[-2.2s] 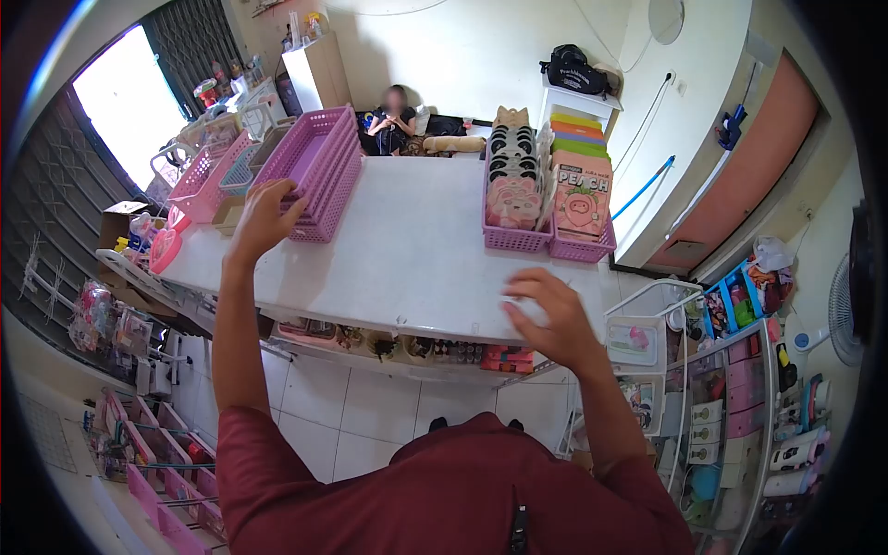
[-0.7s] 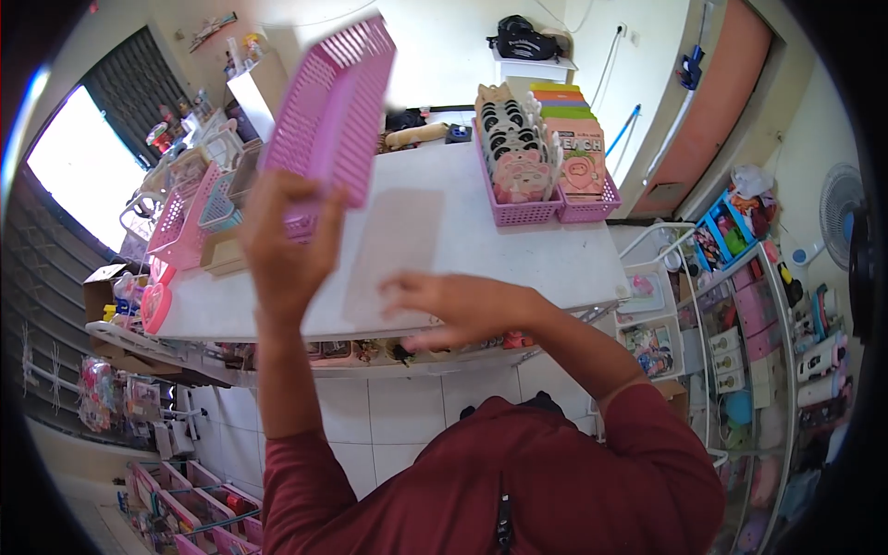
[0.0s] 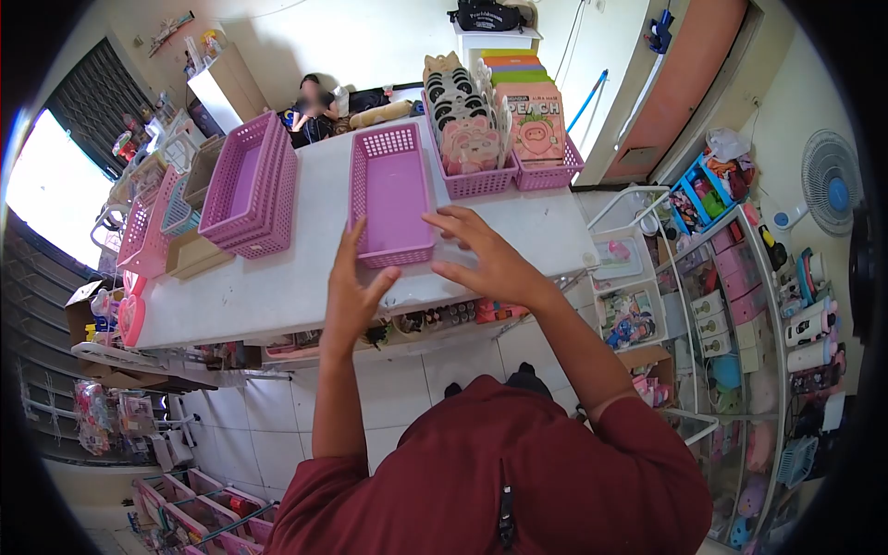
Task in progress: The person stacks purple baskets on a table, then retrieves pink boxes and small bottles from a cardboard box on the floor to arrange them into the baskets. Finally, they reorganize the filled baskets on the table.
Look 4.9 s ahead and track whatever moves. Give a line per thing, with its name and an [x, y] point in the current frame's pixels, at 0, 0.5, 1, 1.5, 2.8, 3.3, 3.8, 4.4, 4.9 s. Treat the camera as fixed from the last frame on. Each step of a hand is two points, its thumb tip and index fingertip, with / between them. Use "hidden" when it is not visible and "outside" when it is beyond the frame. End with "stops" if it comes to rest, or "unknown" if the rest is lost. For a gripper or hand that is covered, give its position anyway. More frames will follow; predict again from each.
purple perforated plastic basket: [390, 193] [390, 193] [390, 193] [390, 193] [390, 193] [390, 193] [390, 193] [390, 193] [400, 214]
pink Marina box: hidden hidden hidden [641, 382] [586, 380] [579, 386] [585, 372] [571, 349] [391, 309]
pink Marina box: hidden hidden hidden hidden hidden [637, 383] [655, 366] [618, 274] [373, 159]
left hand: [399, 268]/[369, 225] [388, 275]/[341, 250] [535, 381]/[539, 363] [505, 404]/[494, 404] [564, 385]/[557, 384] [558, 390]/[552, 390] [570, 367]/[563, 371] [539, 348]/[534, 346] [399, 313]/[384, 301]
right hand: [440, 268]/[431, 228] [467, 283]/[472, 231] [611, 398]/[610, 393] [613, 394]/[617, 387] [609, 389]/[603, 382] [625, 390]/[621, 378] [656, 374]/[659, 358] [627, 290]/[625, 263] [385, 163]/[385, 138]

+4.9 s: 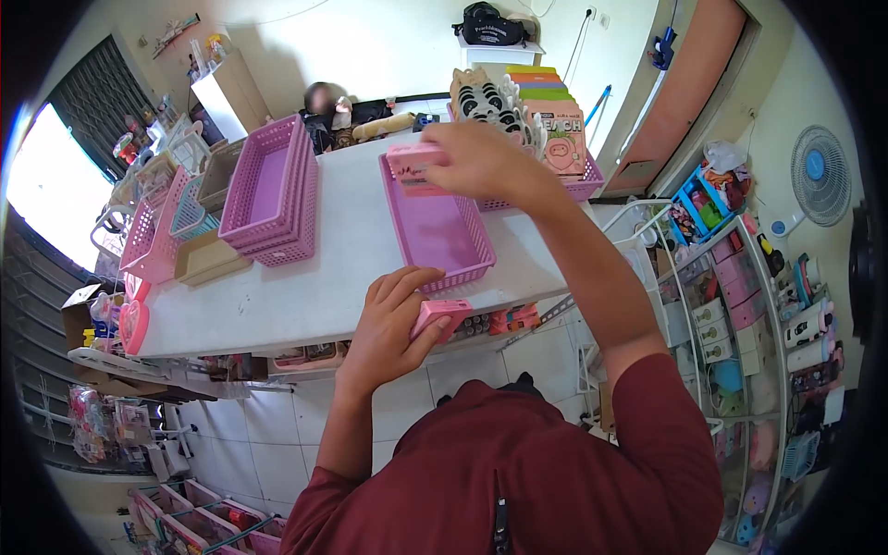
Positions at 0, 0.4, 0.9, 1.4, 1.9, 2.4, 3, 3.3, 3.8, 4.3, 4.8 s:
purple perforated plastic basket: [437, 225] [428, 222] [423, 222] [413, 214] [413, 214] [427, 224] [426, 223] [430, 223] [422, 236] stops
pink Marina box: [441, 318] [419, 324] [413, 333] [368, 251] [413, 276] [407, 188] [410, 185] [409, 189] [561, 212] hidden hidden
pink Marina box: [418, 168] [415, 187] [411, 192] [404, 192] [404, 192] hidden hidden hidden hidden hidden hidden
left hand: [442, 323]/[428, 311] [426, 328]/[412, 318] [421, 335]/[409, 326] [339, 234]/[363, 227] [407, 231]/[401, 224] [435, 289]/[409, 250] [428, 289]/[403, 265] [429, 287]/[404, 265] [435, 303]/[382, 258] [543, 403]/[538, 391] [490, 449]/[475, 446]
right hand: [432, 173]/[429, 147] [433, 191]/[421, 166] [428, 207]/[416, 185] [408, 304]/[374, 243] [429, 298]/[425, 256] [417, 207]/[416, 172] [423, 204]/[422, 182] [421, 203]/[425, 186] [559, 348]/[549, 314] [629, 402]/[629, 403] [636, 398]/[639, 391]

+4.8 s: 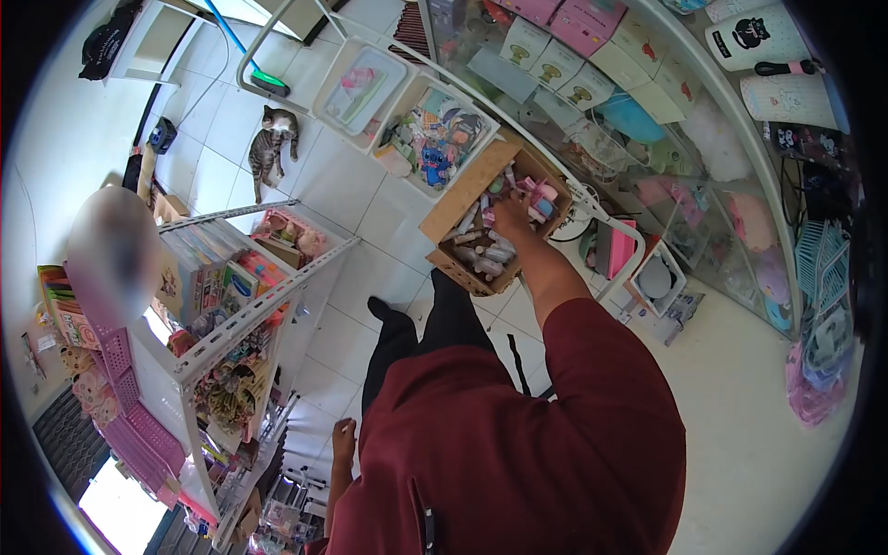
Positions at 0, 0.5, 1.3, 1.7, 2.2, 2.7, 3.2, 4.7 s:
pink Marina box: hidden [491, 228] [472, 254] [380, 341] [347, 370] [343, 341] [301, 383] [202, 474]
pink Marina box: hidden hidden hidden hidden hidden [510, 217] [265, 379] [129, 416]
left hand: [353, 421]/[348, 418] [359, 375]/[352, 367] [382, 349]/[376, 331] [385, 344]/[382, 335] [347, 368]/[346, 361] [336, 344]/[338, 323] [268, 382]/[290, 363] [200, 482]/[169, 467]
right hand: [498, 224]/[499, 209] [495, 237]/[496, 223] [477, 252]/[470, 237] [461, 261]/[455, 251] [493, 231]/[493, 202] [508, 204]/[513, 200] [310, 379]/[281, 398] [138, 432]/[121, 421]

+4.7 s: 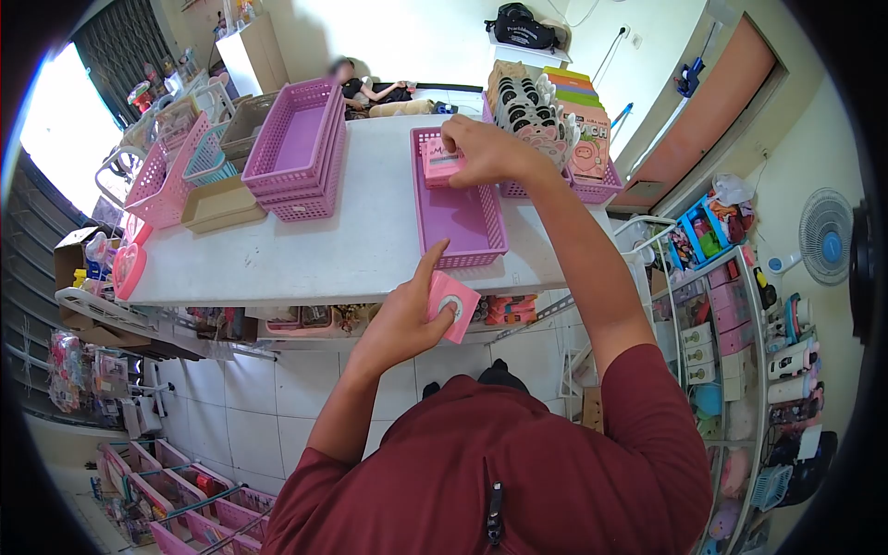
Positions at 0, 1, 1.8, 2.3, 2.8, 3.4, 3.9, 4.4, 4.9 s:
pink Marina box: [436, 147] [436, 147] [436, 147] [436, 147] [436, 147] [442, 155] [453, 161] stops
pink Marina box: [451, 305] [447, 260] [447, 195] [441, 195] [440, 201] [460, 197] [460, 197] [462, 203] [462, 205]
pink Marina box: [444, 164] [454, 200] hidden hidden hidden hidden hidden hidden hidden
left hand: [450, 305]/[440, 240] [396, 229]/[430, 215] [448, 217]/[437, 206] [458, 284]/[432, 208] [449, 263]/[432, 215] stops
right hand: [456, 182]/[457, 150] [462, 289]/[449, 255] [456, 236]/[469, 167] [463, 219]/[449, 192] [446, 223]/[428, 188] [439, 177]/[430, 169] [445, 162]/[429, 168] [449, 194]/[435, 198] [453, 223]/[441, 215]

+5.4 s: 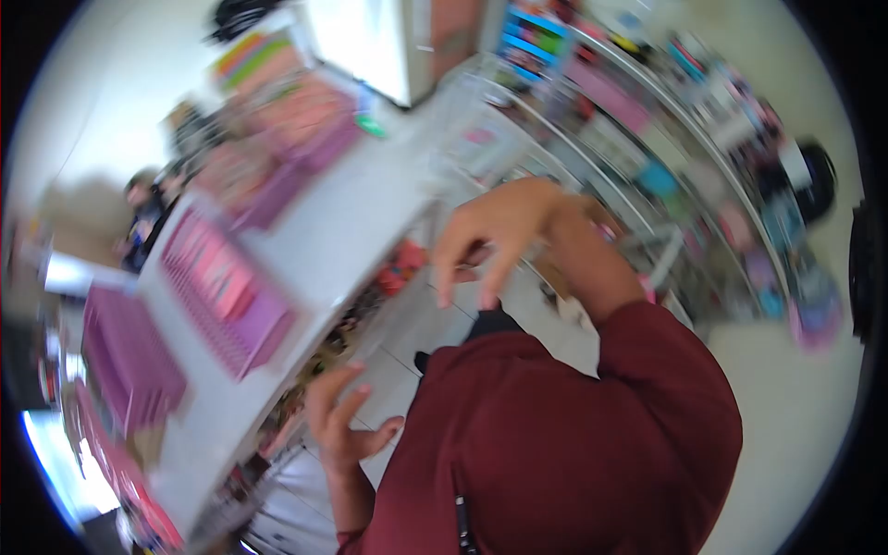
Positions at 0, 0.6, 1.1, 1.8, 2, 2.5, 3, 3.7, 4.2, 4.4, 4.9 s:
pink Marina box: hidden hidden hidden hidden hidden [579, 239] [529, 285] [515, 306] [524, 286] [527, 273] [535, 263]
pink Marina box: hidden hidden hidden hidden hidden hidden hidden [582, 236] [603, 220] [609, 212] [535, 225]
left hand: [410, 433]/[360, 380] [460, 373]/[454, 383] [476, 348]/[463, 357] [473, 370]/[461, 378] [472, 371]/[461, 380] [522, 305]/[506, 300] [538, 288]/[531, 290] [524, 307]/[517, 311] [532, 289]/[525, 291] [534, 274]/[528, 276] [542, 269]/[540, 249]
right hand: [490, 314]/[449, 308] [573, 264]/[572, 267] [583, 257]/[579, 252] [592, 242]/[591, 240] [590, 244]/[589, 242] [585, 247]/[587, 246] [586, 242]/[586, 242] [591, 238]/[590, 238] [605, 225]/[603, 218] [617, 213]/[617, 208] [552, 218]/[529, 195]

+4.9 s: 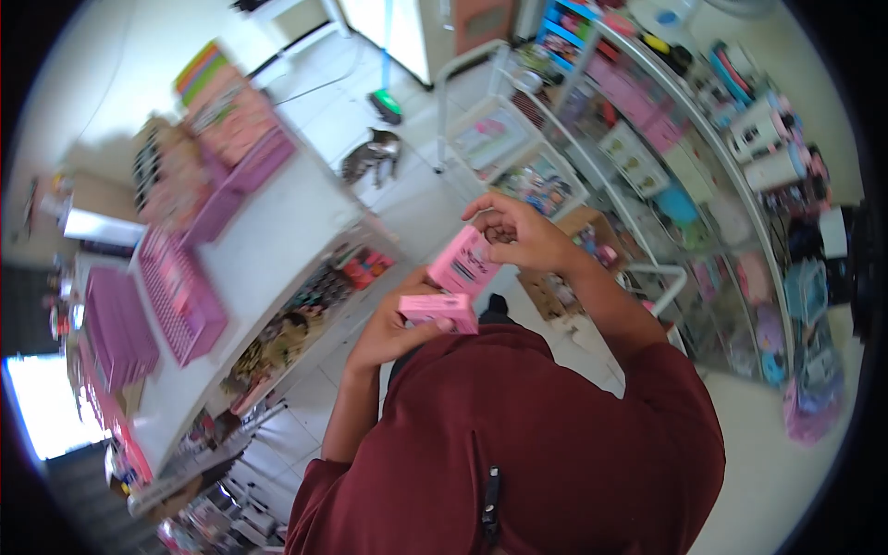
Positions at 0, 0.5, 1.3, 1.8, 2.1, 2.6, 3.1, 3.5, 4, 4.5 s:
pink Marina box: [438, 312] [265, 418] [219, 391] [173, 414] [137, 323] [181, 323] [167, 335] [136, 325] [168, 329] [181, 334]
pink Marina box: [466, 261] [210, 347] [195, 319] [175, 335] [175, 335] [175, 335] [175, 335] [175, 335] hidden hidden
left hand: [445, 320]/[451, 297] [282, 427]/[270, 407] [233, 390]/[223, 381] [174, 406]/[179, 386] [182, 365]/[146, 350] [202, 349]/[162, 334] [201, 349]/[161, 334] [148, 336]/[129, 317] [178, 338]/[164, 320] [198, 350]/[166, 307]
right hand: [485, 257]/[464, 226] [208, 338]/[195, 305] [196, 311]/[176, 317] [192, 412]/[165, 393] [132, 311]/[121, 286] [193, 315]/[176, 305] [179, 327]/[158, 323] [154, 318]/[158, 295] [189, 324]/[175, 289] [209, 347]/[179, 287]

